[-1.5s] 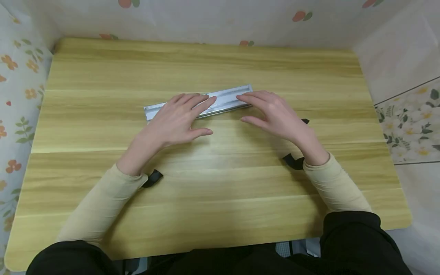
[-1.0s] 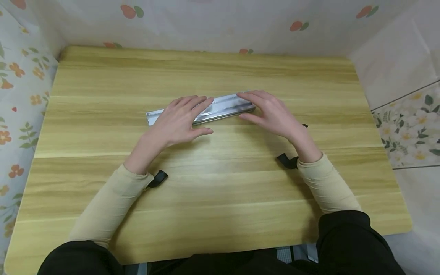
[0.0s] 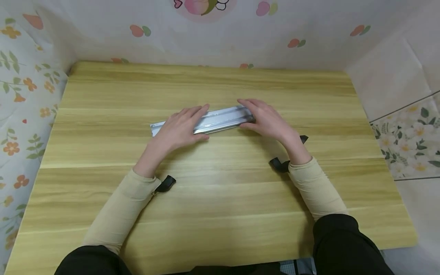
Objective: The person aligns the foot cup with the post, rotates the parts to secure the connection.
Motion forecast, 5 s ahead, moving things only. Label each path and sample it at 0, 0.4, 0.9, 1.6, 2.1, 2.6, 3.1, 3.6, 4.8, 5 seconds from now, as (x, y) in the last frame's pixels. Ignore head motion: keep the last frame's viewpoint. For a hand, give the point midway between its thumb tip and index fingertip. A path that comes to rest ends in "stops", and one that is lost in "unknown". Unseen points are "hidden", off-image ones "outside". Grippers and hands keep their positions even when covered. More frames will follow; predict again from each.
silver aluminum post: (204, 122) (204, 122) (204, 123) (212, 119) (220, 115) (232, 108) (237, 101) (238, 97) stops
left hand: (210, 121) (209, 121) (208, 121) (212, 120) (214, 120) (218, 118) (224, 117) (228, 117) (235, 109) (235, 109)
right hand: (241, 114) (244, 113) (246, 113) (254, 105) (266, 94) (279, 76) (278, 60) (270, 55) (265, 48) (262, 49)

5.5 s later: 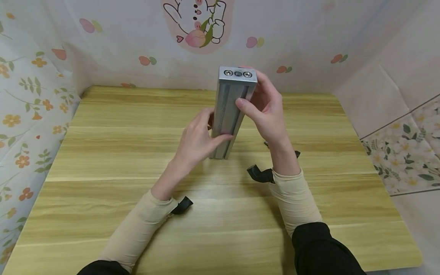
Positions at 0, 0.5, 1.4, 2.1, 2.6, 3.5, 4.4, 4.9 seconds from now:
black foot cup with threaded bolt: (297, 154) (297, 154) (297, 154) (283, 151) (284, 150) (287, 137) (299, 101) (312, 66)
left hand: (228, 125) (233, 112) stops
right hand: (242, 82) (242, 89) (276, 126) (283, 156) (286, 159) (289, 138) (301, 91) (319, 46)

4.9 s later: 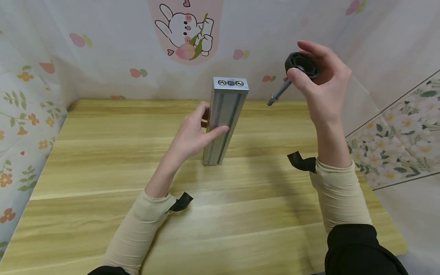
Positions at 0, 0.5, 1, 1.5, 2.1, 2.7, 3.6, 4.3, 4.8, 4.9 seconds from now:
black foot cup with threaded bolt: (294, 75) (291, 36) (270, 26) (257, 30) (253, 30) (250, 32) (250, 35) stops
right hand: (298, 58) (299, 8) outside outside outside (250, 0) (251, 12) (249, 15) (257, 15) (258, 15)

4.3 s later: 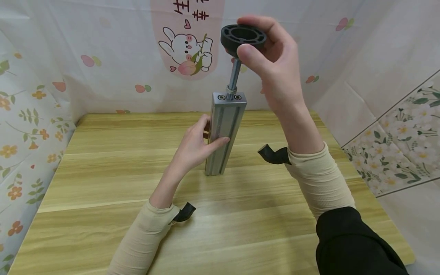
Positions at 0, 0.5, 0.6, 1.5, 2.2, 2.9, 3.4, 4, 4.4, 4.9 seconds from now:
right hand: (241, 36) (247, 36) (248, 36) (248, 35) (246, 34) (247, 40) (245, 32) (247, 39) (250, 38) (248, 34)

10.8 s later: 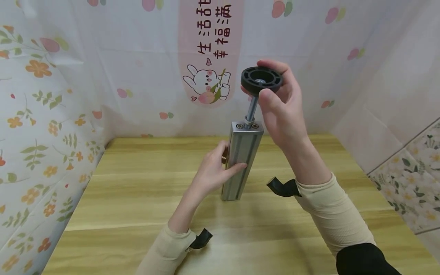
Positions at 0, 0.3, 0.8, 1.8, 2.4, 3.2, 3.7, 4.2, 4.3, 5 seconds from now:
black foot cup with threaded bolt: (257, 91) (257, 92) (255, 93) (257, 93) (257, 92) (255, 91) (272, 91) (297, 97) (300, 99) (309, 114)
left hand: (243, 159) (243, 159) (243, 160) (241, 159) (241, 162) (239, 175) (237, 175) (232, 175) (231, 175) (225, 177)
right hand: (263, 77) (265, 74) (264, 77) (246, 123) (242, 139) (243, 138) (248, 138) (257, 138) (258, 139) (262, 145)

